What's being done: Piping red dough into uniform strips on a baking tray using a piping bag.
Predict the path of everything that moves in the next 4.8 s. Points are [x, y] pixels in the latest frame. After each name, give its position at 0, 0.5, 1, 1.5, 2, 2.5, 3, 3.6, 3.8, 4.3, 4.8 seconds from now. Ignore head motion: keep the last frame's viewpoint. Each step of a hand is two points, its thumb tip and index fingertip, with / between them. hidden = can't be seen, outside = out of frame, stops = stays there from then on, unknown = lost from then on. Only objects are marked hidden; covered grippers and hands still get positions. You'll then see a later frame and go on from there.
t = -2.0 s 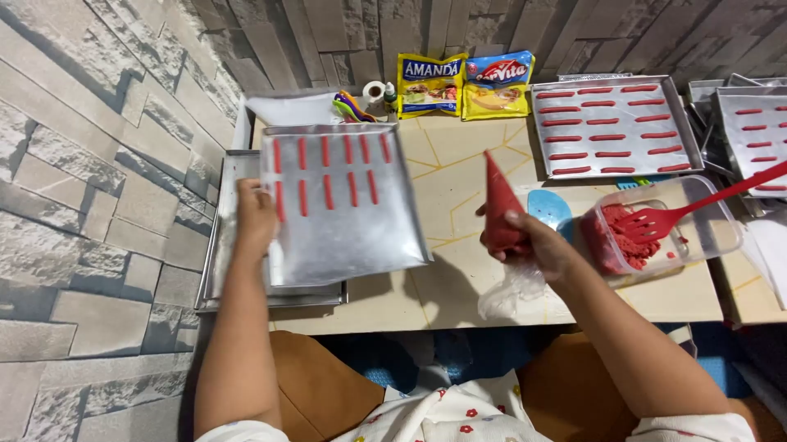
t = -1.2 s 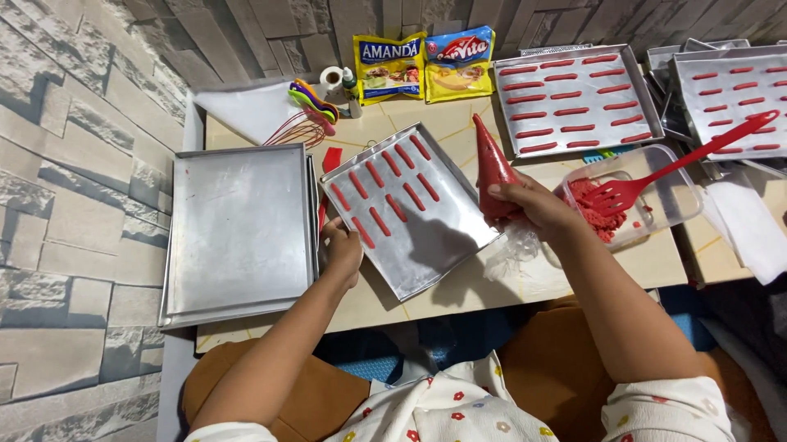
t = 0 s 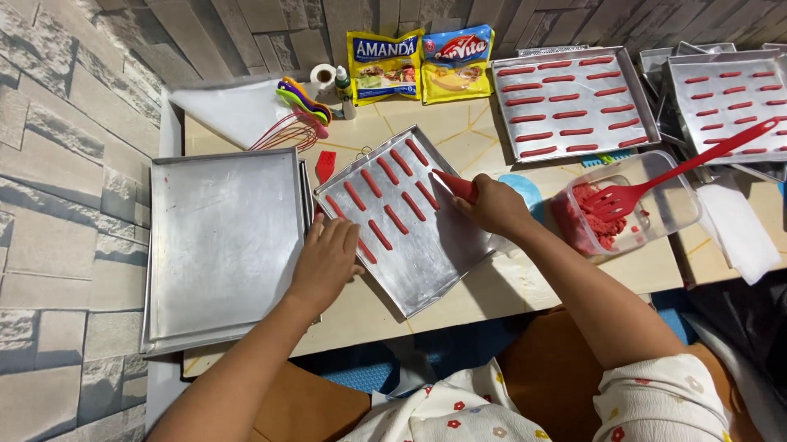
metal baking tray with red dough strips: [409, 219] [409, 220] [409, 220] [409, 220] [409, 220] [409, 220] [409, 220] [409, 220] [409, 220] [407, 210] [410, 197]
piping bag of red dough: [473, 195] [469, 198] [468, 199] [469, 200] [470, 202] [476, 206] [478, 210] [479, 212] [480, 212] [507, 213] [448, 218]
left hand: [361, 273]/[356, 228] [350, 256]/[345, 231] [347, 254]/[345, 233] [346, 246]/[343, 233] [342, 237]/[343, 233] [340, 236]/[342, 234] [338, 234]/[342, 235] [339, 235]/[342, 236] [338, 234]/[342, 236] [344, 234]/[346, 235] [414, 260]/[402, 226]
right hand: [454, 204]/[474, 193] [453, 205]/[470, 197] [456, 209]/[471, 199] [459, 212]/[473, 203] [464, 214]/[475, 205] [469, 218]/[477, 209] [472, 220]/[479, 212] [474, 221]/[481, 213] [473, 220]/[481, 214] [492, 217]/[501, 213] [440, 211]/[437, 212]

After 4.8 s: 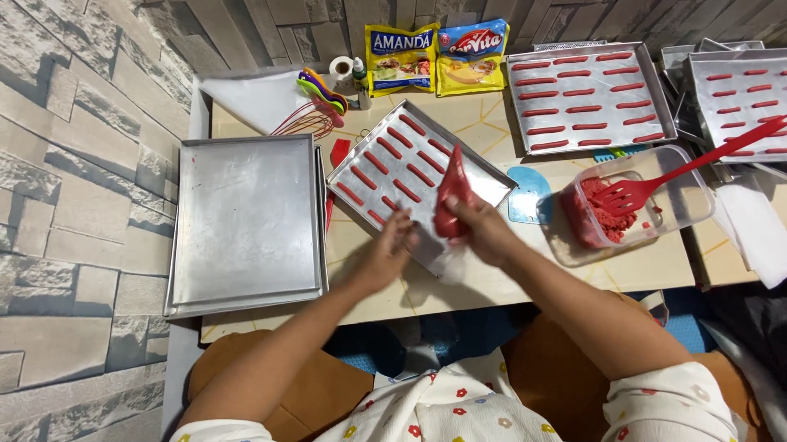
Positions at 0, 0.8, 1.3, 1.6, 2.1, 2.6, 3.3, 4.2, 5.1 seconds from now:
metal baking tray with red dough strips: [421, 185] [421, 185] [421, 185] [421, 185] [415, 170] [410, 170] [426, 171] [410, 161] [451, 222]
piping bag of red dough: [453, 203] [434, 230] [449, 265] [447, 271] [440, 249] [445, 246] [485, 259] [513, 222] [508, 227]
left hand: [417, 239]/[408, 208] [441, 272]/[439, 279] [465, 299]/[472, 306] [459, 303]/[460, 312] [447, 283]/[446, 299] [449, 285]/[441, 301] [366, 127]/[365, 121] [338, 208]/[345, 206] [466, 309]/[473, 312]
right hand: [445, 195]/[443, 197] [415, 224]/[414, 208] [423, 240]/[429, 257] [424, 246]/[431, 258] [415, 224]/[425, 242] [425, 227]/[429, 234] [463, 231]/[454, 242] [506, 187]/[491, 199] [494, 192]/[485, 207]

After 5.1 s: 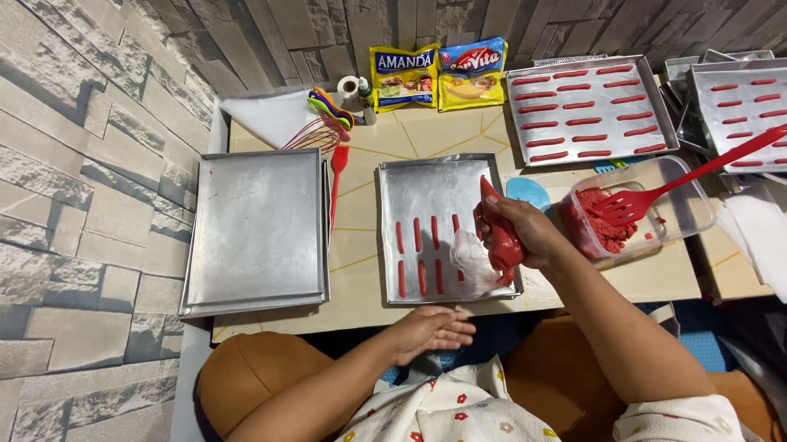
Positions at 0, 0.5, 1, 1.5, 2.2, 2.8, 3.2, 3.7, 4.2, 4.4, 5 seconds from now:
metal baking tray with red dough strips: [446, 228] [448, 227] [442, 208] [458, 214] stops
piping bag of red dough: [500, 233] [504, 229] [502, 242] [460, 261] [420, 258] [416, 244] [418, 237] [416, 242] [418, 241] [419, 242] [423, 245]
left hand: [461, 314]/[471, 318] [384, 215]/[393, 209] [385, 232]/[387, 223] [439, 290]/[457, 287] [436, 300]/[428, 321] [431, 271]/[431, 291] [437, 262]/[437, 274] [429, 263]/[438, 269] [432, 258]/[443, 261] [433, 259]/[443, 265] [439, 268]/[448, 275]
right hand: [486, 200]/[479, 214] [494, 198]/[479, 211] [487, 207]/[470, 223] [447, 237]/[443, 242] [407, 241]/[404, 237] [391, 235]/[399, 233] [395, 224]/[409, 225] [383, 228]/[402, 231] [382, 227]/[401, 230] [384, 228]/[402, 231] [392, 227]/[405, 232]

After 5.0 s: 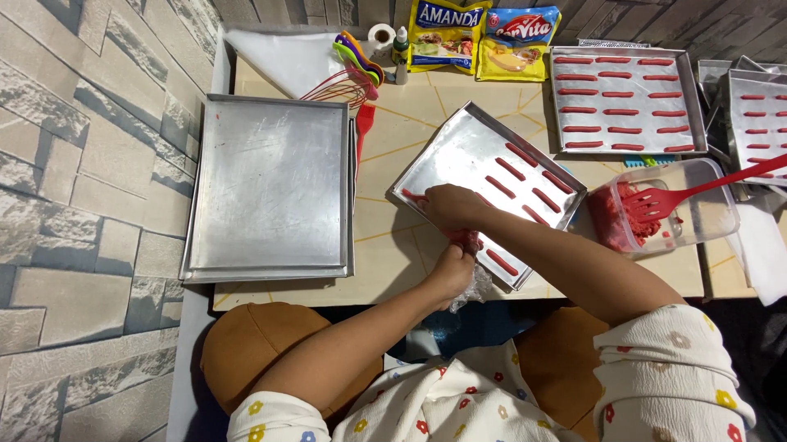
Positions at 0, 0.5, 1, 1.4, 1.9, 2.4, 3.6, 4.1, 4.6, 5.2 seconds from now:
piping bag of red dough: [451, 223] [456, 227] [461, 233] [467, 235] [470, 239] [473, 240] [479, 243] [475, 246] [474, 246] [482, 207]
left hand: [467, 249]/[472, 256] [474, 253]/[476, 260] [482, 254]/[483, 262] [486, 264]/[487, 272] [483, 271]/[488, 275] [485, 275]/[491, 276] [494, 281]/[487, 284] [491, 282]/[484, 282] [491, 282]/[483, 280] [465, 256]/[466, 260]
right hand: [423, 202]/[433, 208] [428, 206]/[436, 214] [436, 210]/[441, 219] [440, 213]/[444, 222] [446, 218]/[445, 223] [449, 220]/[449, 225] [465, 221]/[465, 220] [462, 222]/[461, 223] [459, 223]/[459, 224] [459, 228]/[478, 189]

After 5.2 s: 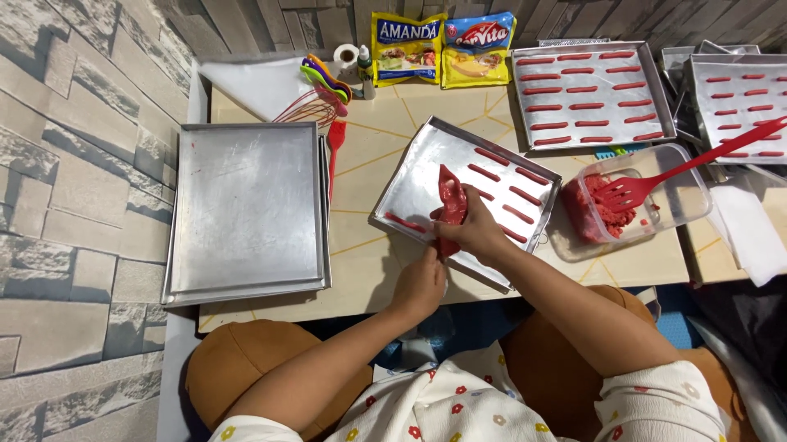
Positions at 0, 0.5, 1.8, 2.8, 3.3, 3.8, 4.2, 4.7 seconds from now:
piping bag of red dough: [450, 211] [437, 219] [443, 220] [451, 231] [450, 235] [452, 234] [446, 223] [449, 225]
left hand: [438, 260]/[441, 264] [441, 264]/[444, 270] [435, 267]/[451, 270] [449, 271]/[452, 285] [453, 275]/[452, 294] [454, 273]/[451, 293] [448, 271]/[457, 275] [453, 273]/[453, 286]
right hand: [428, 233]/[446, 193] [428, 231]/[427, 216] [428, 207]/[428, 217] [444, 195]/[428, 199] [436, 201]/[425, 211] [430, 221]/[427, 211] [446, 206]/[428, 213] [439, 204]/[430, 211]

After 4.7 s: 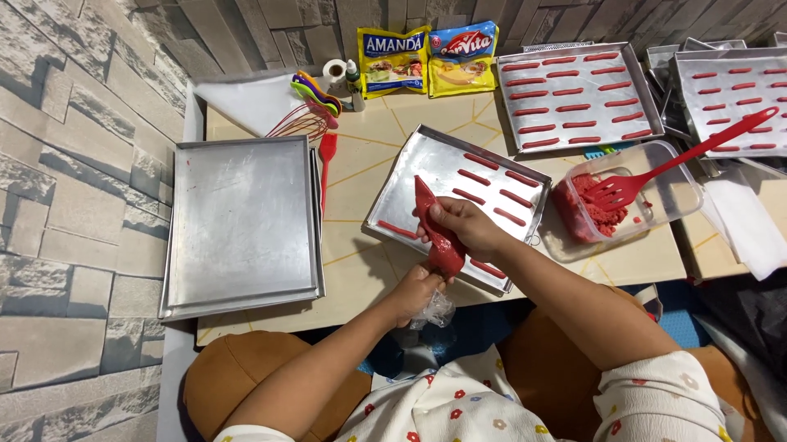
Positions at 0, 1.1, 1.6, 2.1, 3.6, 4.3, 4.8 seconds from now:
piping bag of red dough: [438, 230] [442, 230] [427, 217] [428, 209] [442, 219] [436, 209] [437, 212]
left hand: [445, 277]/[445, 290] [449, 272]/[452, 285] [445, 259]/[447, 277] [440, 248]/[444, 273] [450, 260]/[448, 286] [448, 250]/[447, 277] [450, 253]/[445, 281]
right hand: [426, 209]/[418, 216] [427, 203]/[421, 213] [418, 247]/[415, 213] [413, 231]/[416, 219] [421, 222]/[425, 208] [429, 209]/[419, 214] [420, 222]/[417, 222]

